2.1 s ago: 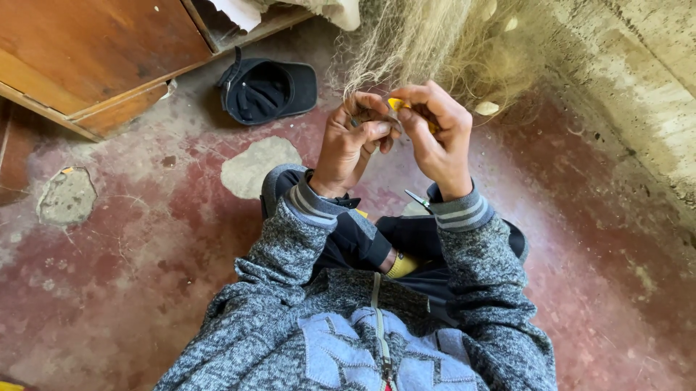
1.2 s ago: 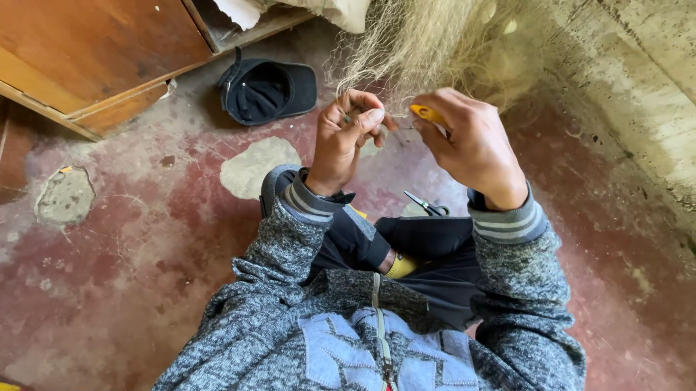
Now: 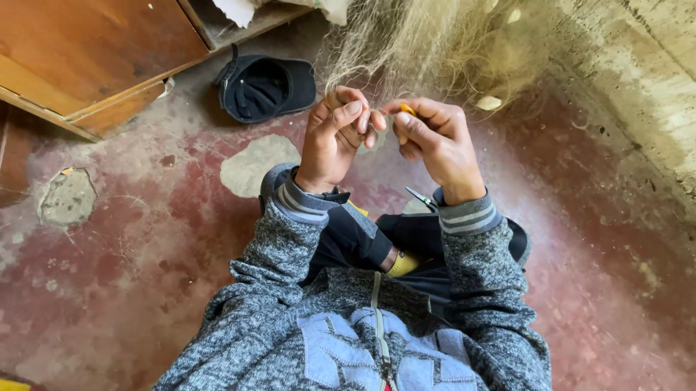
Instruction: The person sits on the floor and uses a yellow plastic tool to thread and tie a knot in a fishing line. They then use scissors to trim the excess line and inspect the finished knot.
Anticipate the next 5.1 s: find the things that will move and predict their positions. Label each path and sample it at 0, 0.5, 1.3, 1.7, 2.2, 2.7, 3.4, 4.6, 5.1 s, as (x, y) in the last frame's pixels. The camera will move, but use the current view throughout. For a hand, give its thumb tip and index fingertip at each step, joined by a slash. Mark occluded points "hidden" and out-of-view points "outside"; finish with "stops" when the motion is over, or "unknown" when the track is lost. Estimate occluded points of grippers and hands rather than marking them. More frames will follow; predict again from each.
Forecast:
yellow plastic netting needle: (407, 113) (421, 117) (426, 86) (397, 98) (396, 80) (397, 89) (417, 96) (459, 96) (477, 54)
pale fishing net with edge line: (424, 46) (422, 46) (420, 39) (419, 37) (425, 34) (426, 30) (418, 33) (413, 37) (400, 36)
left hand: (357, 103)/(363, 103) (362, 108)/(370, 108) (353, 101)/(353, 101) (346, 85)/(344, 89) (350, 86)/(348, 84) (332, 82)/(338, 86) (329, 87)/(350, 76) (353, 96)/(354, 81) (345, 100)/(348, 92)
right hand: (400, 115)/(390, 110) (401, 115)/(400, 112) (408, 78)/(400, 80) (381, 95)/(376, 91) (382, 78)/(380, 86) (382, 87)/(380, 87) (397, 92)/(395, 92) (432, 94)/(428, 98) (447, 49)/(444, 60)

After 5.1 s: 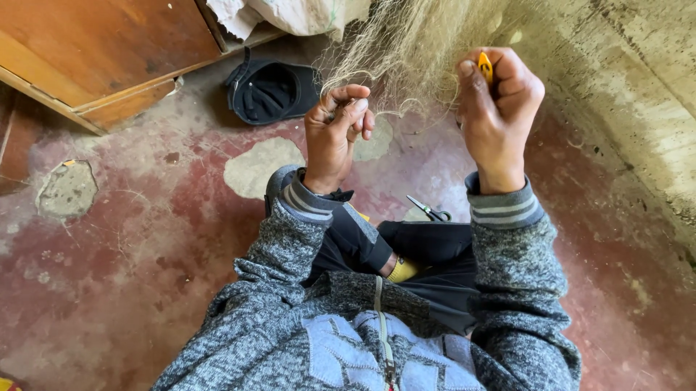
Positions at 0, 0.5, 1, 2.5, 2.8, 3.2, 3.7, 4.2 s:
yellow plastic netting needle: (485, 68) (465, 18) (457, 18) hidden (453, 250) stops
black-handled scissors: (428, 210) (428, 210) (428, 210) (428, 210) (428, 210) (413, 194) (403, 193) (398, 203)
pale fishing net with edge line: (419, 46) (391, 45) (384, 43) (410, 2) (423, 11) (431, 16) (406, 11) (401, 14)
left hand: (362, 103)/(366, 95) (355, 102)/(358, 90) (349, 100)/(351, 89) (360, 78)/(366, 75) (365, 76)/(375, 73) (364, 78)/(374, 89) (348, 87)/(366, 98) (345, 89)/(364, 99)
right hand: (464, 59)/(461, 69) (452, 6)/(449, 28) (442, 2)/(439, 24) (435, 188)/(433, 193) (433, 164)/(439, 154) (415, 204)/(422, 201) (396, 196)/(400, 197) (404, 212)/(413, 208)

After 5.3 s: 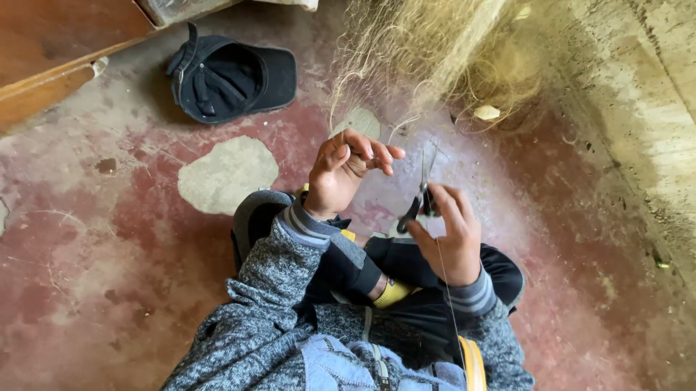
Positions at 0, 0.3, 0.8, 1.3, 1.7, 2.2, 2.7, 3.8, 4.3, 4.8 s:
black-handled scissors: (423, 190) (419, 181) (418, 172) (422, 176) (418, 186) (377, 195) (398, 213) stops
pale fishing net with edge line: (430, 52) (428, 50) (430, 51) (429, 49) (433, 53) (448, 60) (471, 90) (508, 88) (516, 50) (538, 46)
left hand: (344, 148)/(367, 158) (342, 148)/(366, 159) (346, 150)/(369, 160) (345, 151)/(369, 160) (325, 126)/(350, 141) (319, 116)/(351, 134) (377, 128)/(390, 139) (373, 92)/(380, 103) (375, 94)/(391, 102) (398, 117)/(402, 122)
right hand: (407, 217)/(428, 182) (407, 202)/(428, 176) (408, 191)/(424, 169) (410, 194)/(427, 171) (424, 213)/(423, 188) (371, 198)/(375, 180) (537, 145)/(509, 151) (605, 159)/(585, 149) (603, 148)/(578, 133) (591, 150)/(586, 148)

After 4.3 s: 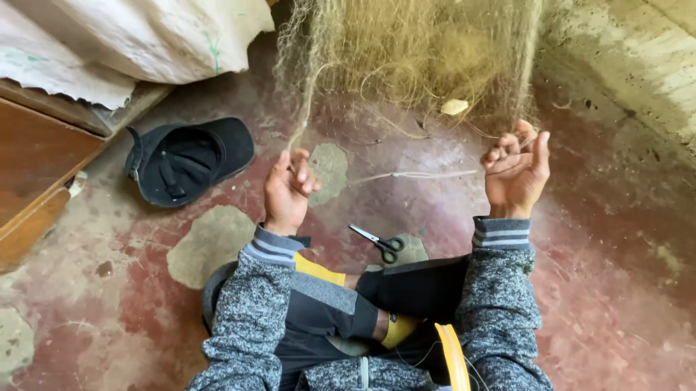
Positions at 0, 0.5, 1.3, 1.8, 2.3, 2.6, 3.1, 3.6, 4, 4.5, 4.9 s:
black-handled scissors: (378, 242) (378, 242) (378, 242) (378, 242) (378, 242) (378, 242) (378, 242) (370, 238) (368, 225) (369, 226) (368, 250)
pale fishing net with edge line: (411, 65) (420, 61) (391, 70) (382, 70) (380, 72) (377, 72) (379, 73) (367, 77) (349, 96) (337, 95) (345, 89)
left hand: (285, 153)/(306, 153) (303, 175)/(308, 178) (319, 182)/(326, 179) (308, 178)/(313, 176) (317, 179)/(324, 175) (310, 182)/(316, 183) (322, 189)/(326, 188) (317, 191)/(322, 193) (310, 202)/(315, 203) (305, 203)/(308, 204) (302, 193)/(307, 195)
right hand: (550, 134)/(521, 123) (533, 143)/(525, 143) (427, 181)/(420, 188) (419, 170)/(412, 173) (416, 170)/(407, 172) (416, 171)/(408, 173) (416, 172)/(407, 174) (372, 265)/(380, 249) (374, 241)/(380, 227) (369, 237)/(377, 227) (368, 253)/(359, 240)

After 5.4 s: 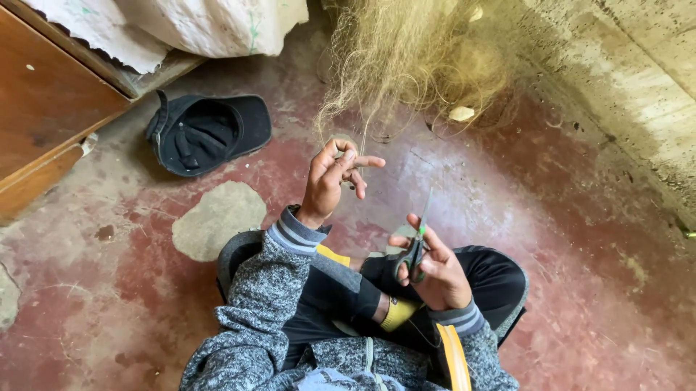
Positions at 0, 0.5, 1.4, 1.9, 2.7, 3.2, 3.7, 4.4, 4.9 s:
black-handled scissors: (419, 237) (395, 240) (390, 192) (390, 182) (389, 195) (389, 176) stops
right hand: (424, 266)/(410, 216) (397, 289)/(397, 217) (383, 220)/(385, 186) (383, 212)/(386, 179) (386, 221)/(394, 187) (397, 204)/(399, 173) (393, 198)/(395, 170) stops

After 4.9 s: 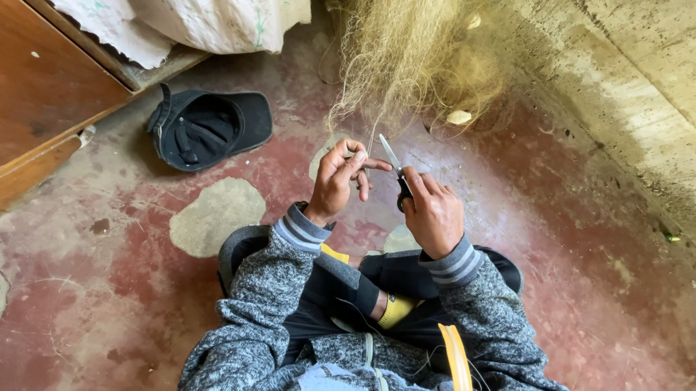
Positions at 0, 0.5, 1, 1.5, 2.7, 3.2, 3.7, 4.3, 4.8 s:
yellow plastic netting needle: (457, 358) (457, 358) (457, 358) (457, 358) (457, 358) (457, 358) (457, 358) (457, 358) (441, 355)
black-handled scissors: (398, 173) (398, 171) (397, 169) (396, 169) (396, 168) (396, 169) (399, 174) (410, 211) (418, 226)
right hand: (403, 197)/(404, 171) (401, 196)/(404, 167) (400, 196)/(404, 167) (401, 195)/(404, 168) (400, 196)/(405, 168) (402, 195)/(404, 168) (410, 200)/(407, 173) (417, 224)/(415, 212) (460, 386)/(450, 366)

